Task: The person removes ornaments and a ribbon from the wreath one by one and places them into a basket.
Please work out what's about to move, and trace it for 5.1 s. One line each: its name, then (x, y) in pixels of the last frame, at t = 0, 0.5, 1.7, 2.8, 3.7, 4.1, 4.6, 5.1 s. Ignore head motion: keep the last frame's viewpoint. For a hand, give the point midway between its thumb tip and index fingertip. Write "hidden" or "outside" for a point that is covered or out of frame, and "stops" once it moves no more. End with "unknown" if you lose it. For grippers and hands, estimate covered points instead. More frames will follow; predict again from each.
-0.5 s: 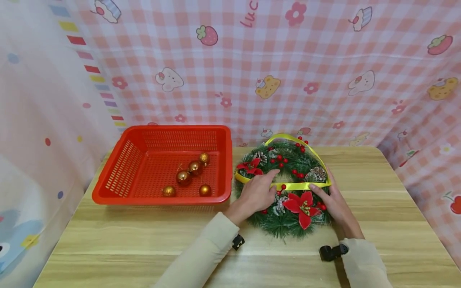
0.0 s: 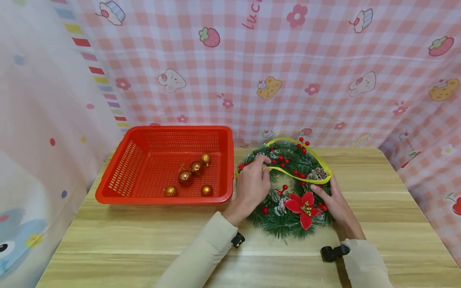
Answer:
yellow satin ribbon: (294, 176) (275, 164) (255, 169) (275, 164) (272, 159) (247, 159) (220, 152) (177, 138)
left hand: (267, 163) (243, 151) (223, 162) (268, 162) (262, 158) (243, 152) (201, 136) (142, 125)

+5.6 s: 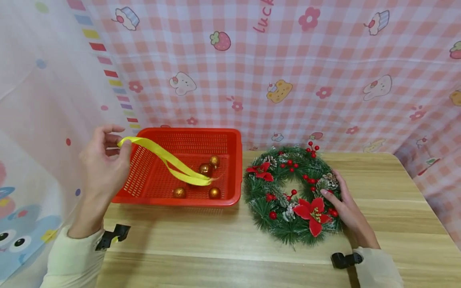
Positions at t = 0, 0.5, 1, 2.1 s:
yellow satin ribbon: (167, 158) (166, 166) (169, 174) (178, 179)
left hand: (131, 135) (147, 146) (161, 155) (171, 164)

